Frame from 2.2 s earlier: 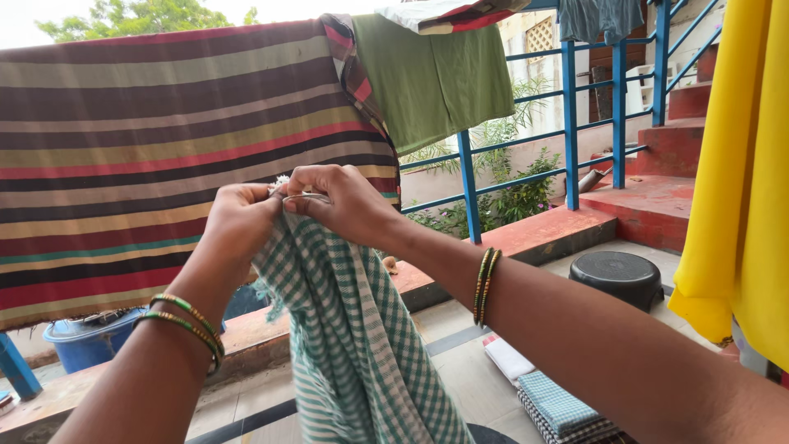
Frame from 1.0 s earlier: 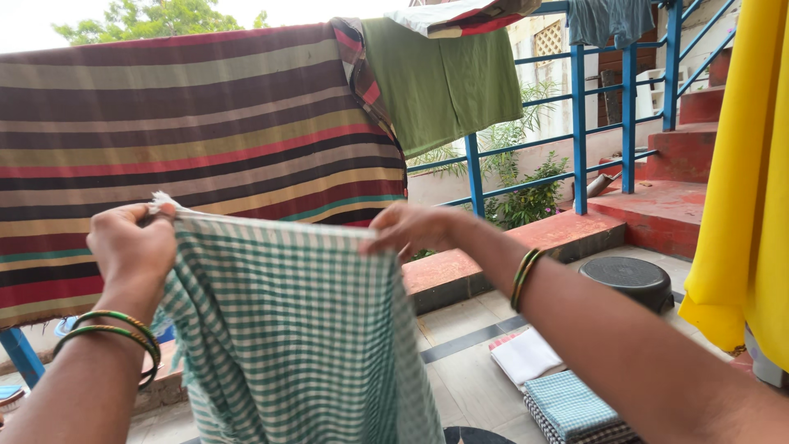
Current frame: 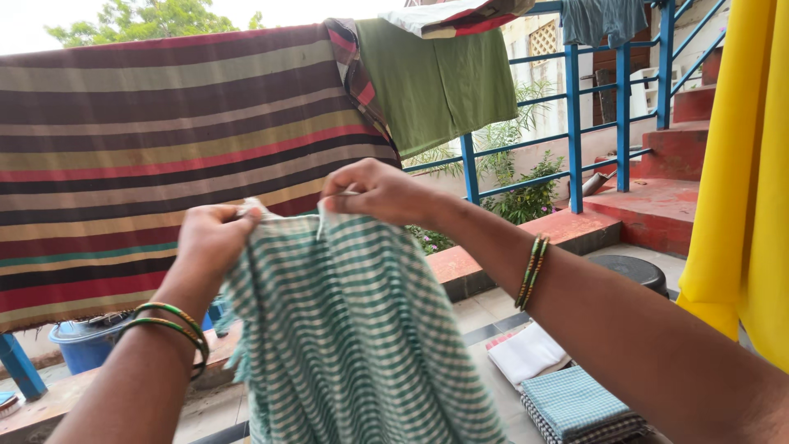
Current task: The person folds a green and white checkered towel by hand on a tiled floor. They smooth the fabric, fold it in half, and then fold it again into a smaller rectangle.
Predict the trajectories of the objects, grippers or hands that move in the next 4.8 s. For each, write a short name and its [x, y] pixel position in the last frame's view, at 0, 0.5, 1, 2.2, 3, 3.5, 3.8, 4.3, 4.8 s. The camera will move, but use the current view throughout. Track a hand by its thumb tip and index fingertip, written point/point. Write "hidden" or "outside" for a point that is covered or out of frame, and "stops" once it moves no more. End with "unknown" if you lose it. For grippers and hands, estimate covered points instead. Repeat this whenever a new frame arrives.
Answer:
green and white checkered towel: [351, 331] [356, 323] [336, 328] [321, 339] [355, 330] [314, 332] [296, 334] [316, 327] [319, 331]
left hand: [258, 211]/[260, 214] [293, 186]/[308, 195] [252, 209]/[258, 209] [221, 224]/[220, 228] [291, 196]/[303, 212] [252, 215]/[255, 214] [213, 231]/[213, 230] [224, 221]/[222, 217] [236, 230]/[236, 226]
right hand: [328, 207]/[330, 211] [300, 197]/[308, 190] [321, 226]/[327, 233] [343, 211]/[344, 214] [301, 210]/[300, 205] [325, 256]/[318, 242] [355, 243]/[360, 234] [366, 216]/[360, 201] [366, 231]/[362, 220]

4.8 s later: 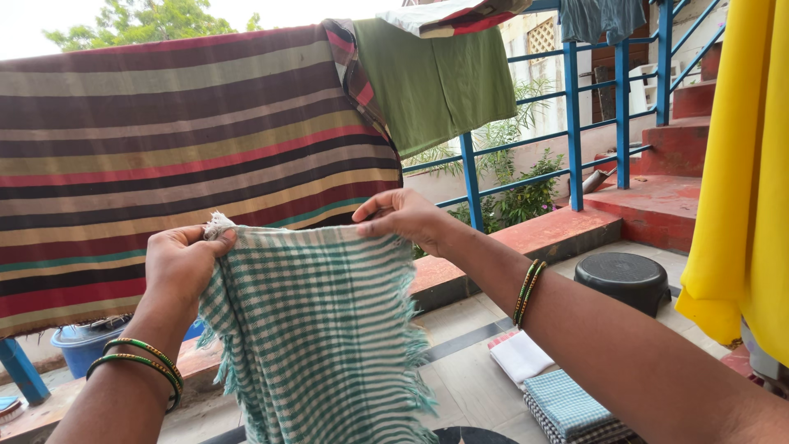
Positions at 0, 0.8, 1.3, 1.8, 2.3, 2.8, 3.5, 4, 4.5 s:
green and white checkered towel: [318, 333] [312, 343] [305, 340] [321, 324] [352, 327] [382, 388] [367, 361] [353, 369] [376, 348]
left hand: [233, 234]/[233, 231] [241, 237]/[241, 236] [234, 246]/[234, 247] [234, 239]/[231, 236] [223, 243]/[227, 245] [264, 225]/[267, 237] [322, 252]/[326, 247] [305, 216]/[305, 213] [341, 241]/[332, 233]
right hand: [362, 233]/[359, 221] [351, 282]/[359, 250] [368, 253]/[371, 244] [373, 188]/[374, 192] [406, 169]/[400, 171] [367, 233]/[360, 236] [335, 277]/[331, 271] [310, 248]/[310, 242] [336, 188]/[331, 186]

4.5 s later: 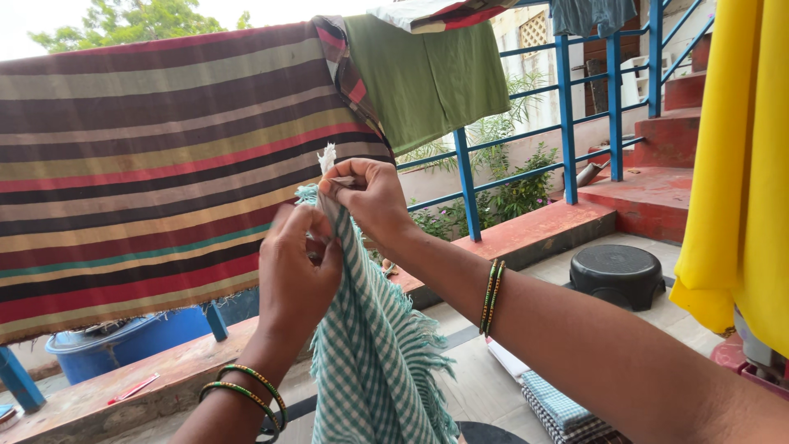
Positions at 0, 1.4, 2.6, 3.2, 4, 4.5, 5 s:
green and white checkered towel: [372, 345] [387, 327] [395, 350] [393, 345] [363, 309] [381, 325] [377, 346]
left hand: [334, 239]/[326, 231] [348, 320]/[344, 305] [357, 276]/[347, 278] [351, 282]/[349, 280] [240, 303]/[247, 269] [180, 374]/[210, 328] [340, 262]/[331, 259]
right hand: [329, 186]/[324, 184] [342, 181]/[343, 175] [324, 193]/[323, 188] [338, 193]/[338, 187] [420, 138]/[418, 132] [412, 161]/[401, 151] [324, 203]/[322, 199]

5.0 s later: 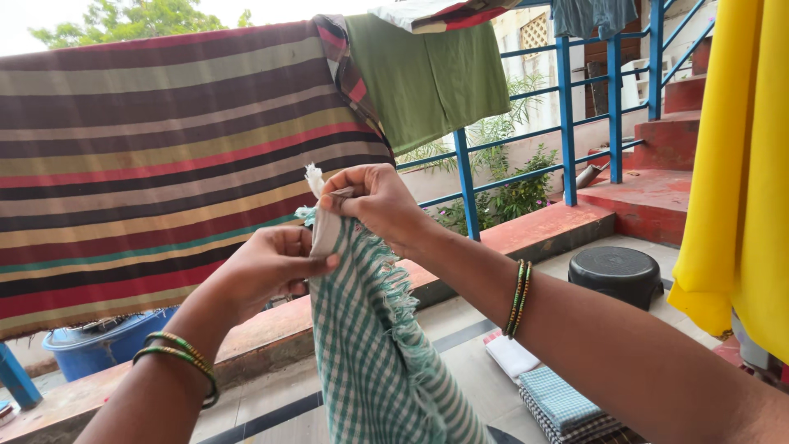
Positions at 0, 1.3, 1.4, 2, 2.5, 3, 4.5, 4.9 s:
green and white checkered towel: [376, 345] [356, 335] [368, 335] [391, 343] [374, 329] [337, 324] outside outside
left hand: [339, 261]/[330, 258] [307, 259]/[314, 229] [305, 273]/[323, 251] [341, 276]/[350, 266] [291, 303]/[317, 312] [276, 274]/[257, 276] outside outside
right hand: [324, 203]/[321, 199] [355, 189]/[355, 183] [357, 191]/[356, 187] [345, 206]/[344, 205] [390, 190]/[380, 181] [399, 147]/[383, 142] outside outside

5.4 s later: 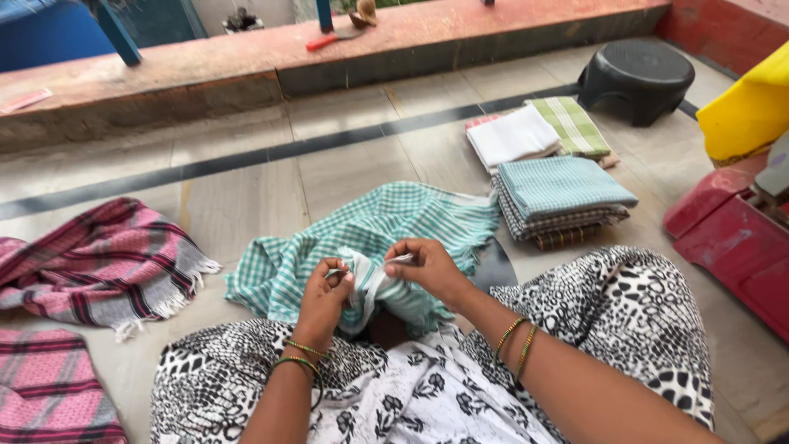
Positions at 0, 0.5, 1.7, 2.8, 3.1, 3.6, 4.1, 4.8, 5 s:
left hand: [355, 279]/[351, 272] [366, 283]/[370, 277] [348, 279]/[357, 269] [358, 274]/[356, 268] [368, 284]/[376, 269] [371, 283]/[368, 254] [380, 284]/[373, 259] stops
right hand: [388, 271]/[387, 264] [388, 287]/[385, 278] [397, 270]/[392, 262] [395, 273]/[390, 267] [384, 273]/[381, 269] [385, 273]/[385, 268] [387, 271]/[386, 269] [383, 286]/[380, 279] [388, 273]/[386, 270]

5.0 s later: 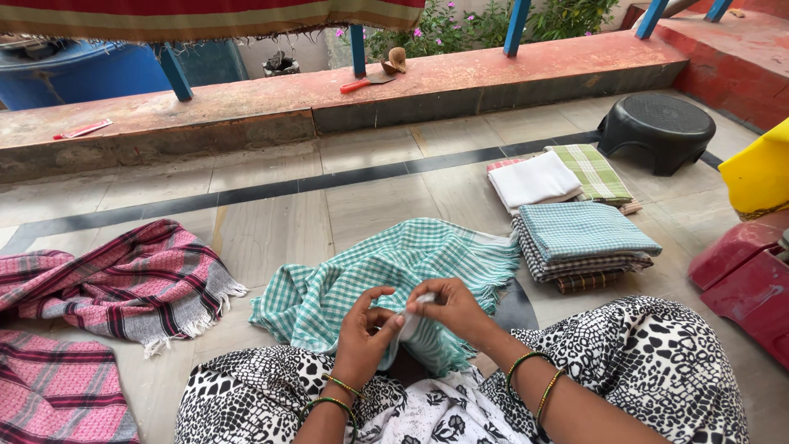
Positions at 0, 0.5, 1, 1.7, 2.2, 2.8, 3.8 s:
green and white checkered towel: [388, 274] [381, 273] [443, 204] outside outside outside [427, 38]
left hand: [401, 320]/[393, 294] [395, 321]/[403, 297] [423, 198]/[397, 199] outside outside outside outside
right hand: [410, 309]/[409, 306] [421, 268]/[420, 264] [448, 88]/[447, 83] outside outside outside outside

